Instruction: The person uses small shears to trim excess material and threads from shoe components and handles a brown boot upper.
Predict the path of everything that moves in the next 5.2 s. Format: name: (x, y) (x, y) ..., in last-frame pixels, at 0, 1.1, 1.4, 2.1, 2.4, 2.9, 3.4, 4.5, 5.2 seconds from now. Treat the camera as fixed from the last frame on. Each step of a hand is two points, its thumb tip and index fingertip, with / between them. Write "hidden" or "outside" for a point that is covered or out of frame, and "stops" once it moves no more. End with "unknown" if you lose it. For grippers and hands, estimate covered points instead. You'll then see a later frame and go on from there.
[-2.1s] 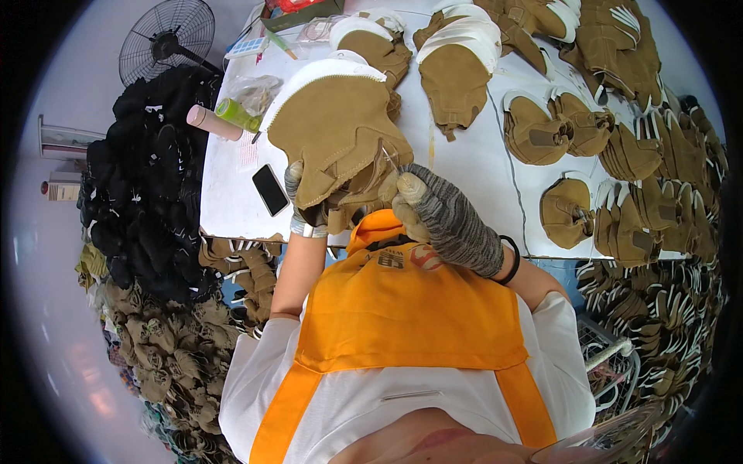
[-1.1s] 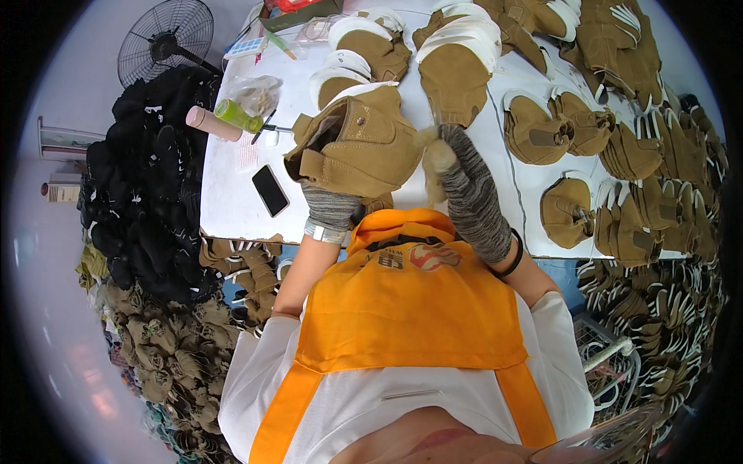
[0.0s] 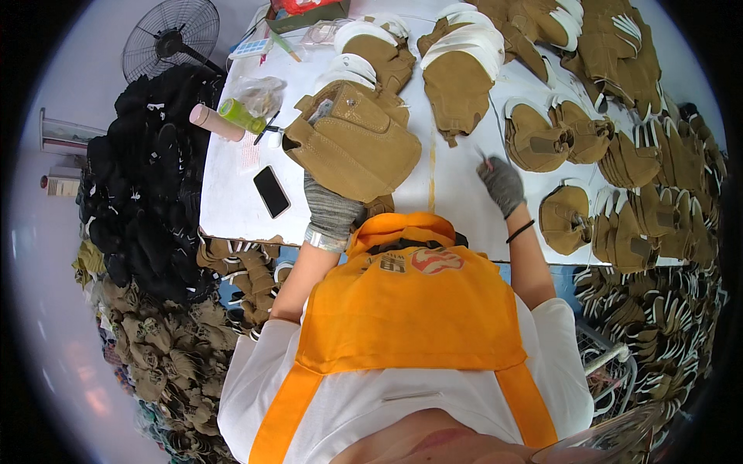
small pink thread shears: (484, 161) (472, 125) (496, 145) (468, 121) (457, 129) (469, 156) hidden hidden hidden
brown boot upper with white toe: (353, 139) (372, 153) (361, 146) (387, 158) (386, 165) (385, 171) (358, 174) (327, 190) (324, 182)
left hand: (333, 162)/(341, 141) (328, 162)/(351, 137) (345, 169)/(352, 149) (337, 169)/(358, 150) (338, 174)/(362, 155) (335, 180)/(355, 162) (321, 175)/(340, 155) (297, 169)/(337, 147) (330, 205)/(341, 164)
right hand: (479, 166)/(487, 168) (443, 126)/(455, 114) (479, 148)/(487, 152) (436, 120)/(434, 115) (426, 127)/(430, 122) (469, 163)/(473, 160) (464, 155)/(454, 153) (414, 177)/(401, 174) (410, 165)/(401, 154)

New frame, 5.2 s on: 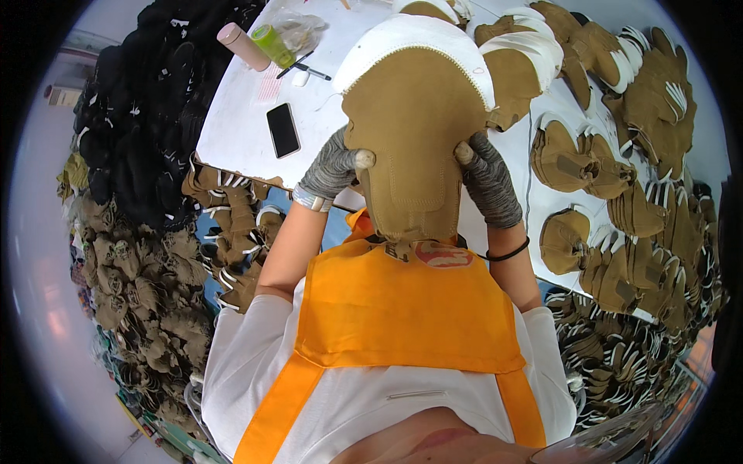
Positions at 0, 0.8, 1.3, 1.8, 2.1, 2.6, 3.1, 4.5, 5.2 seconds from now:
brown boot upper with white toe: (414, 130) (349, 154) (371, 169) (365, 169) (377, 168) stops
brown boot upper with white toe: (406, 70) (406, 70) (406, 70) (406, 70) (406, 70) (406, 70) (411, 76) (424, 97) (424, 103)
left hand: (367, 157)/(382, 119) (314, 147)/(328, 136) (338, 159)/(344, 162) (332, 167)/(334, 170) (335, 158)/(326, 157) (384, 182)/(388, 157) (373, 186)/(373, 163) (346, 87)/(392, 73) (349, 80)/(396, 68)
right hand: (461, 144)/(449, 129) (396, 135)/(388, 144) (402, 164)/(402, 165) (395, 174)/(399, 174) (411, 160)/(420, 155) (420, 122)/(420, 104) (456, 72)/(453, 64) (432, 171)/(442, 128) (457, 158)/(451, 120)

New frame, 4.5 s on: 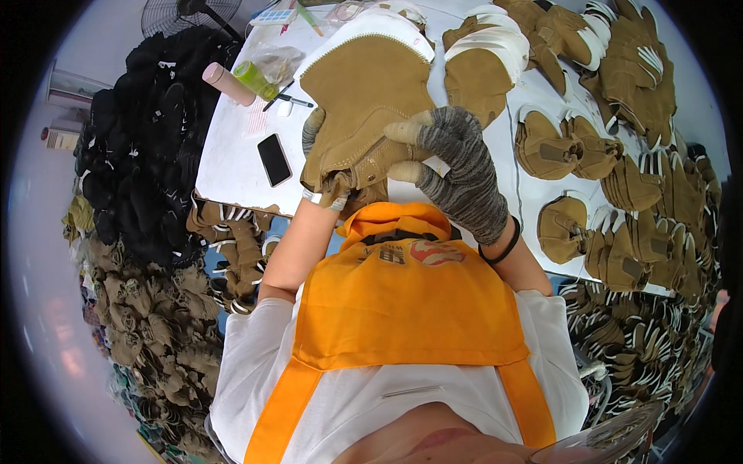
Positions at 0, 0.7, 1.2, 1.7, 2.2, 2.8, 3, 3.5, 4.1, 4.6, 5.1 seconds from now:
brown boot upper with white toe: (365, 107) (370, 112) (459, 77) (450, 76) (430, 84) (420, 64) (423, 69) (422, 68) (393, 139) (334, 131) (366, 133)
left hand: (315, 112)/(356, 92) (317, 105)/(358, 87) (404, 137)/(384, 108) (405, 120)/(390, 92) (383, 111)/(407, 122) (408, 151)/(405, 132) (415, 181)/(417, 156) (393, 186)/(384, 158) (322, 122)/(362, 116) (308, 147)/(320, 119) (311, 123)/(330, 116)
right hand: (396, 173)/(396, 132) (417, 158)/(412, 125) (472, 109)/(478, 85) (445, 138)/(464, 99) (454, 108)/(459, 80) (460, 94)/(457, 81) (467, 84)/(454, 70) (471, 88)/(456, 71) (404, 164)/(398, 141) (435, 121)/(416, 128) (419, 143)/(400, 136)

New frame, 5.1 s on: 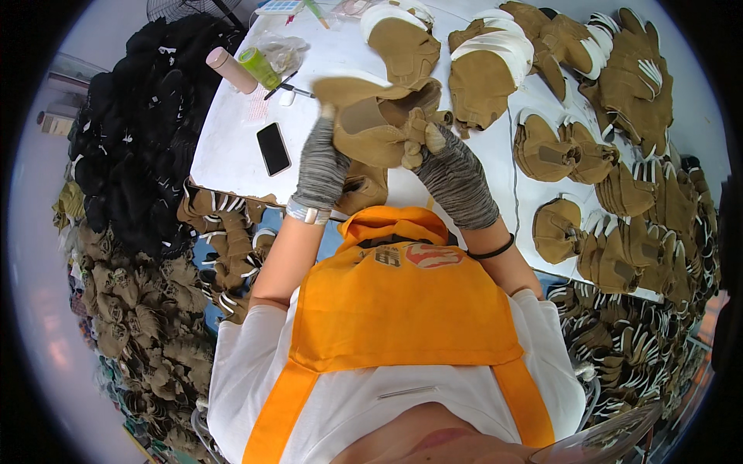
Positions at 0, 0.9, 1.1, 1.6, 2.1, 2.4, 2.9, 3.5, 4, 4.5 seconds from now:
small pink thread shears: (475, 182) (475, 182) (475, 182) (475, 182) (475, 183) (482, 156) (463, 152) (458, 150) (472, 153) (491, 155)
brown boot upper with white toe: (377, 122) (376, 136) (366, 143) (366, 134) (353, 106) (396, 83) (438, 96) (435, 100) (441, 100) (436, 108)
left hand: (321, 109)/(339, 105) (382, 182)/(382, 167) (385, 178)/(393, 177) (376, 165)/(386, 157) (390, 172)/(390, 164) (417, 160)/(416, 154) (444, 166)/(445, 161) (442, 171)/(443, 165) (447, 168)/(451, 162) (438, 163)/(441, 153)
right hand: (431, 134)/(412, 127) (411, 157)/(404, 141) (405, 168)/(396, 144) (405, 177)/(400, 164) (473, 193)/(477, 189) (468, 162)/(456, 165) (458, 161)/(456, 160) (456, 162)/(459, 161) (469, 165)/(464, 163) (465, 156)/(467, 146)

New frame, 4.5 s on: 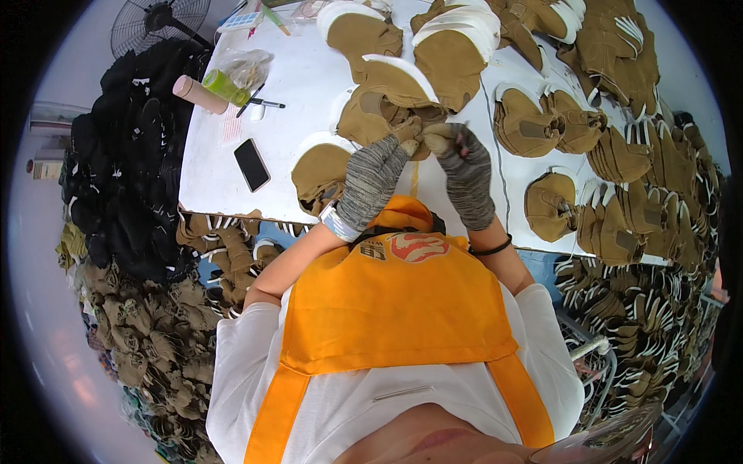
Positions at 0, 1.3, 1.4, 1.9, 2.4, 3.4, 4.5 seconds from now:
small pink thread shears: (461, 142) (472, 182) stops
brown boot upper with white toe: (387, 104) (304, 173) (301, 180) (321, 183) (326, 172) (344, 184) (344, 184)
brown boot upper with white toe: (381, 115) (381, 115) (381, 115) (381, 115) (381, 115) (376, 120) (356, 85)
left hand: (405, 158)/(407, 148) (248, 175)/(275, 167) (263, 190)/(279, 183) (294, 184)/(300, 185) (336, 188)/(318, 164) (334, 183)/(321, 158) (330, 101)/(347, 76)
right hand: (431, 147)/(431, 136) (345, 173)/(336, 152) (344, 181)/(338, 161) (355, 173)/(361, 179) (362, 187)/(365, 182) (395, 105)/(398, 98) (396, 150)/(439, 76)

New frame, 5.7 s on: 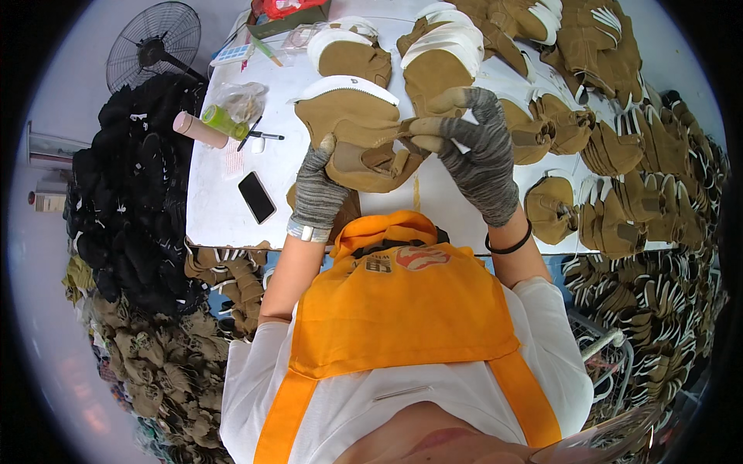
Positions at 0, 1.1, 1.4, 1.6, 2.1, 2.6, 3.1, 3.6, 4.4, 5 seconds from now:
small pink thread shears: (473, 199) (473, 199) (473, 199) (472, 193) (434, 139) (425, 140) (445, 136) (464, 133) (427, 151) (429, 145)
brown boot upper with white toe: (360, 137) (379, 157) (373, 155) (374, 156) (388, 172) (388, 172) (381, 162) (335, 120) (305, 119) (312, 121)
left hand: (325, 138)/(344, 121) (340, 141)/(357, 132) (328, 149)/(342, 137) (335, 153)/(348, 141) (368, 163)/(384, 154) (361, 159)/(380, 149) (345, 147)/(362, 137) (325, 140)/(312, 111) (319, 152)/(291, 127) (327, 154)/(296, 128)
right hand: (425, 140)/(424, 123) (470, 134)/(469, 121) (474, 201)/(480, 192) (469, 195)/(473, 193) (444, 145)/(437, 109) (442, 146)/(426, 132) (467, 129)/(457, 114) (435, 144)/(424, 153) (422, 165)/(418, 165) (424, 163)/(419, 162)

